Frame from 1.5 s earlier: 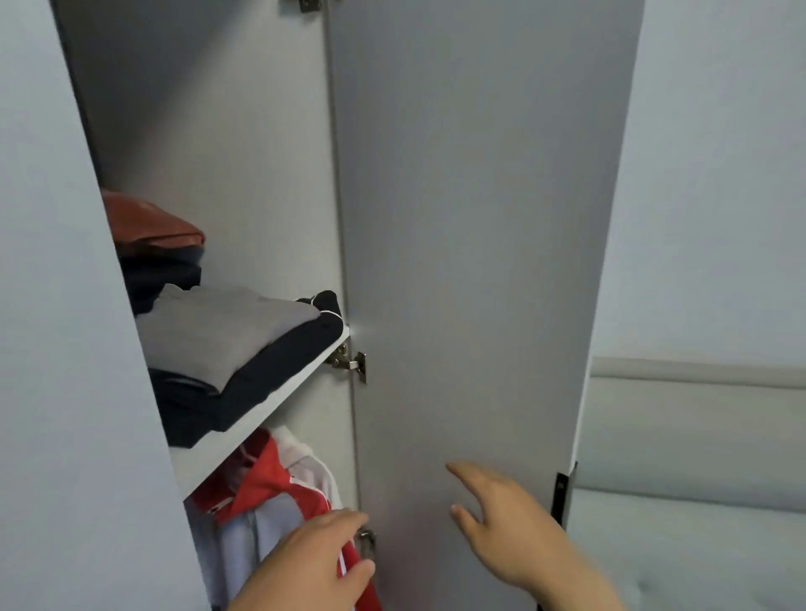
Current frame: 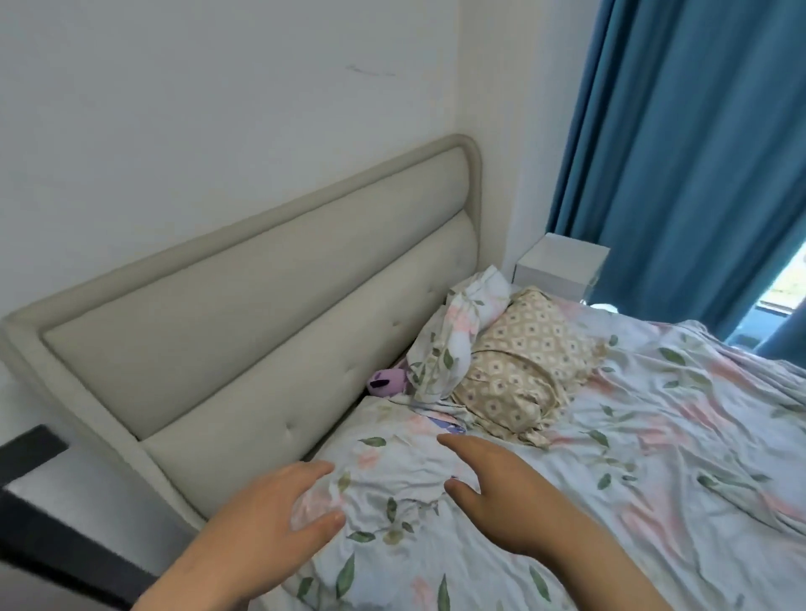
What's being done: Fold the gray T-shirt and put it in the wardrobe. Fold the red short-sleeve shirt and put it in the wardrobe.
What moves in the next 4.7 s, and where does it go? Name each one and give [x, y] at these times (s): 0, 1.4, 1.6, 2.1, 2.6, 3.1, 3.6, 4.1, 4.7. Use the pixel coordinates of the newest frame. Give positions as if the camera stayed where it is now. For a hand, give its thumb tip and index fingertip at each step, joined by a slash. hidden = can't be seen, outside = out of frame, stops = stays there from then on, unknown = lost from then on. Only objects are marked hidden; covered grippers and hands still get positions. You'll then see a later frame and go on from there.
left hand: [346, 505]/[337, 450] outside outside outside outside outside outside outside outside

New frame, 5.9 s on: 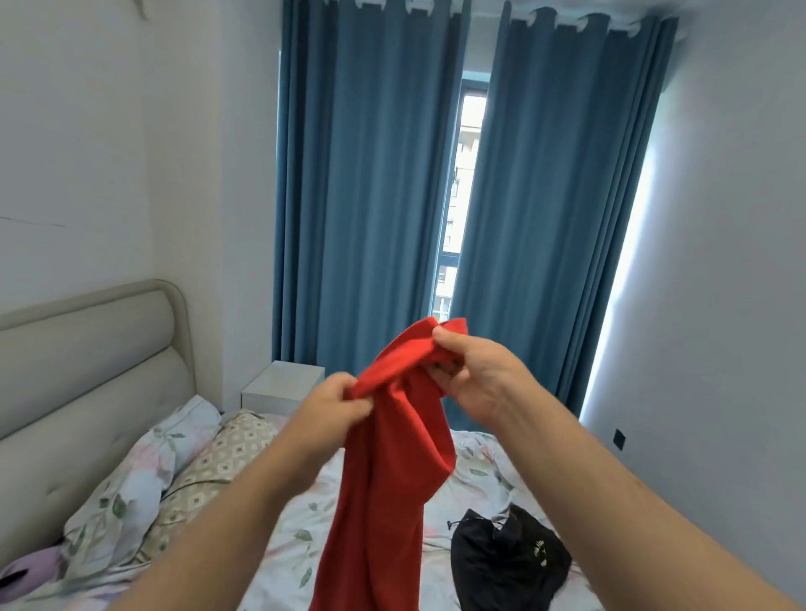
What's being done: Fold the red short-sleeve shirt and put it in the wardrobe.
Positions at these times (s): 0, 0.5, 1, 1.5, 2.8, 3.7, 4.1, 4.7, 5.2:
red short-sleeve polo shirt: [384, 491] [380, 471] [367, 455] [330, 475] [346, 447] [385, 552] [346, 481] [348, 565] outside
left hand: [366, 405]/[372, 401] [275, 284]/[279, 277] [306, 250]/[320, 250] [373, 293]/[389, 297] [310, 451]/[326, 459] [231, 456]/[234, 444] [238, 394]/[240, 381] [233, 586]/[224, 571] outside
right hand: [425, 338]/[429, 334] [512, 287]/[515, 292] [502, 336]/[485, 320] [405, 319]/[405, 328] [434, 231]/[429, 211] [510, 396]/[507, 407] [468, 390]/[464, 380] [470, 529]/[468, 535] outside

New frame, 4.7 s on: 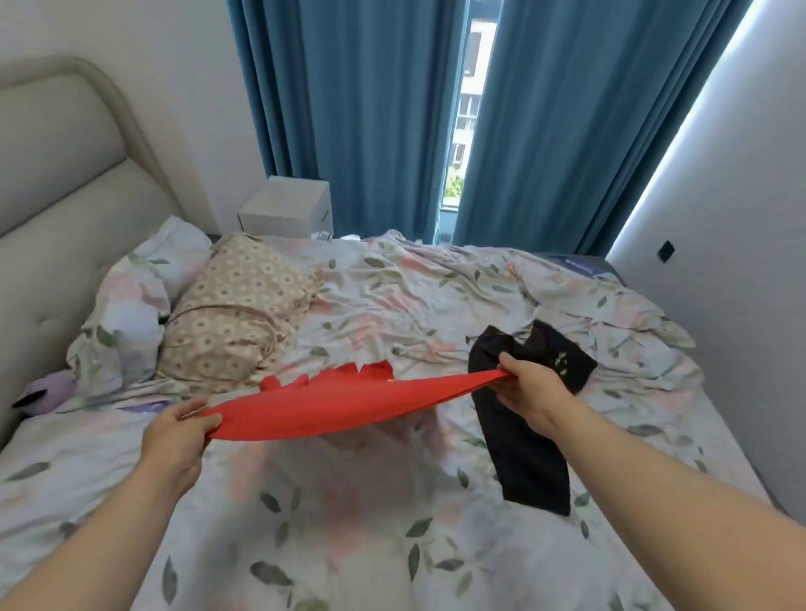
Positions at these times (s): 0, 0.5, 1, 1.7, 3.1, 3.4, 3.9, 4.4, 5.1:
red short-sleeve polo shirt: [346, 401] [372, 530] [380, 574] [375, 546] [400, 522] [405, 535] [403, 542] [381, 549] [358, 556]
left hand: [216, 422]/[205, 405] outside outside [416, 479]/[413, 450] [432, 466]/[411, 434] [442, 464]/[434, 440] [460, 490]/[440, 432] [367, 503]/[336, 482] [306, 498]/[288, 479]
right hand: [497, 362]/[495, 369] outside outside [433, 507]/[435, 477] [457, 460]/[457, 459] [470, 450]/[467, 446] [472, 459]/[464, 444] [393, 474]/[408, 443] [323, 491]/[323, 465]

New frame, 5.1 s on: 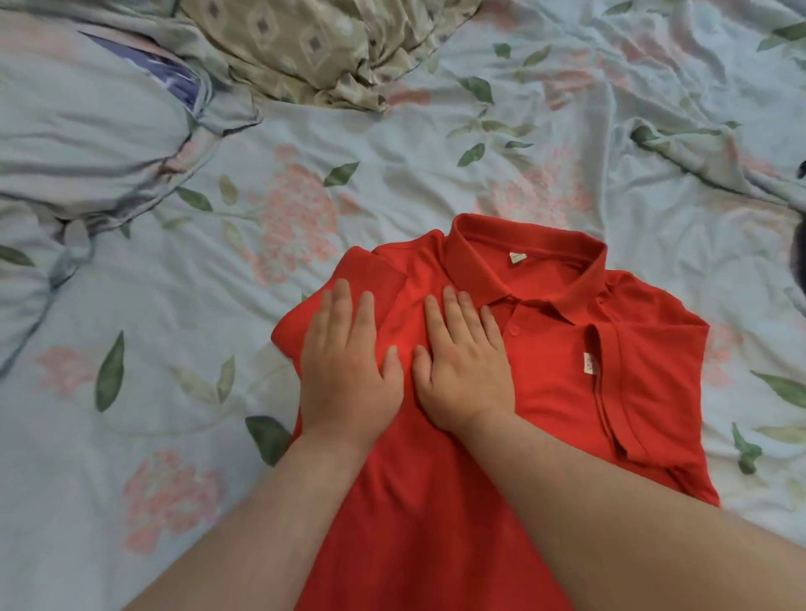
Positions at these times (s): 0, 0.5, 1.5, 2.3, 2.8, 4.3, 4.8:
red short-sleeve polo shirt: [466, 517] [468, 478] [471, 502] [496, 512] [496, 512] [537, 557] [529, 451]
left hand: [385, 347]/[358, 297] [338, 275]/[327, 286] [250, 334]/[275, 305] [441, 386]/[408, 315] [438, 386]/[409, 319] outside unknown
right hand: [420, 349]/[431, 302] [422, 351]/[435, 310] [418, 341]/[430, 293] [591, 424]/[608, 365] [576, 424]/[597, 362] outside unknown

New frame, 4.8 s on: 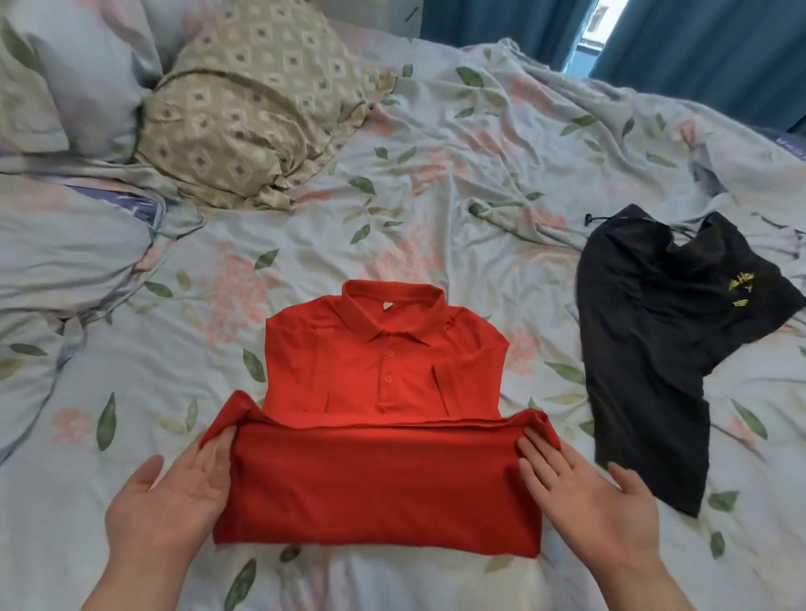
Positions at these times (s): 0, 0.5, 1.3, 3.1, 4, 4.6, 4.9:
red short-sleeve polo shirt: [381, 431] [381, 382] [378, 365] [382, 388] [399, 515] [395, 476] [392, 475]

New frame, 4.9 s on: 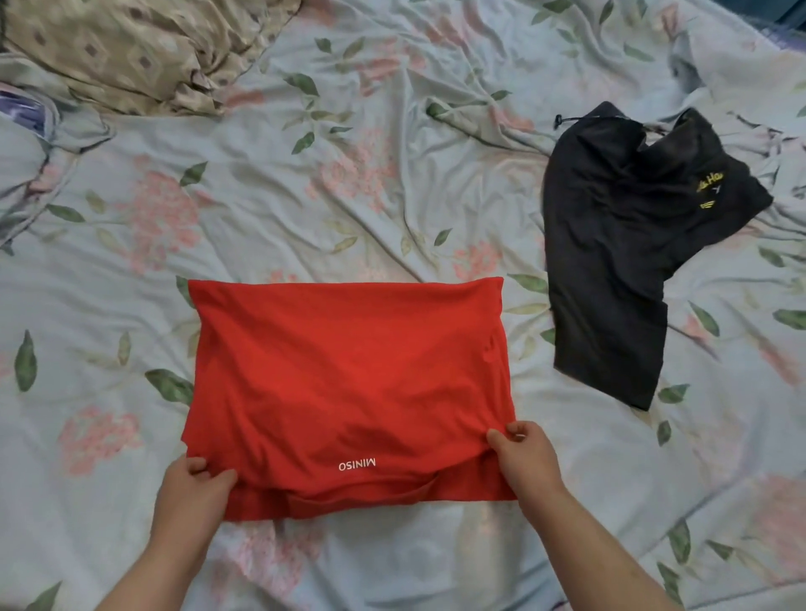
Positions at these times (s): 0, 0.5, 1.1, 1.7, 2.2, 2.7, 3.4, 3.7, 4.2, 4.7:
red short-sleeve polo shirt: [350, 393] [351, 394] [350, 393] [352, 394] [353, 397] [361, 388] [297, 395] [266, 393] [263, 396] [278, 442]
left hand: [239, 472]/[207, 466] [208, 415]/[211, 405] [180, 427]/[185, 413] [377, 476]/[342, 383] [455, 414]/[425, 370] [487, 334]/[473, 321] [288, 301]/[286, 290] [217, 303]/[211, 295] [213, 372]/[209, 378] [239, 473]/[232, 449]
right hand: [488, 429]/[503, 427] [490, 428]/[496, 429] [508, 435]/[508, 442] [490, 435]/[503, 448] [495, 437]/[511, 446] [474, 445]/[476, 402] [242, 446]/[272, 379] [165, 450]/[200, 383] [311, 422]/[349, 411] [331, 476]/[344, 471]

